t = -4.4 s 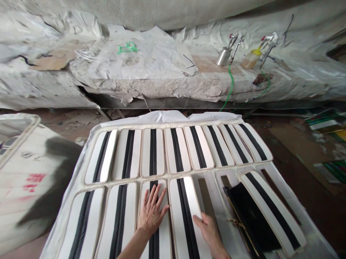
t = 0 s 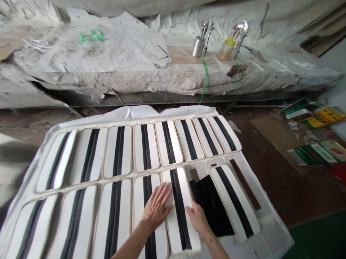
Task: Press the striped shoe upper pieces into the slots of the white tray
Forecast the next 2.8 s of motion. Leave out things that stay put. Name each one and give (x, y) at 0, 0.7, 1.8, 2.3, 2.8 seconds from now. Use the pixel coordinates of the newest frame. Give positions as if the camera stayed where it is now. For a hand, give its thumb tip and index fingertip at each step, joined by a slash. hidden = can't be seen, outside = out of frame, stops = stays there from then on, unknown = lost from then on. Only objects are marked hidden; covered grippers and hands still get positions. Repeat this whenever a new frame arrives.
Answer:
white piece with black stripe: (235, 200) (235, 200) hidden hidden (219, 208)
left hand: (172, 205)/(172, 188) (183, 203)/(188, 191) (192, 215)/(192, 188) (188, 218)/(188, 189) (190, 216)/(189, 188)

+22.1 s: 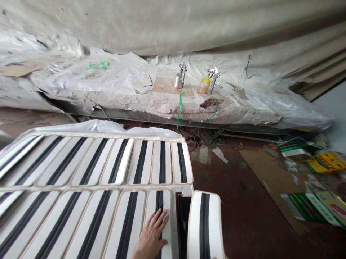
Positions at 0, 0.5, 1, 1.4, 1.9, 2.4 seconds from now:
left hand: (161, 241)/(170, 218) (166, 228)/(169, 217) (172, 224)/(174, 206) (172, 221)/(176, 204) (177, 229)/(180, 210) (181, 232)/(181, 212)

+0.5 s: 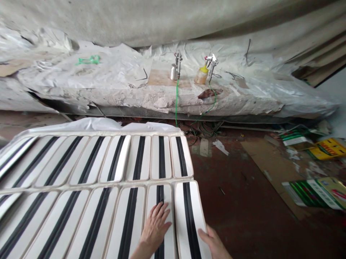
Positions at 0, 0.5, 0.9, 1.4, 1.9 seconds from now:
left hand: (168, 221)/(170, 210) (173, 217)/(175, 199) (174, 214)/(177, 198) (179, 221)/(181, 203) (183, 224)/(182, 204)

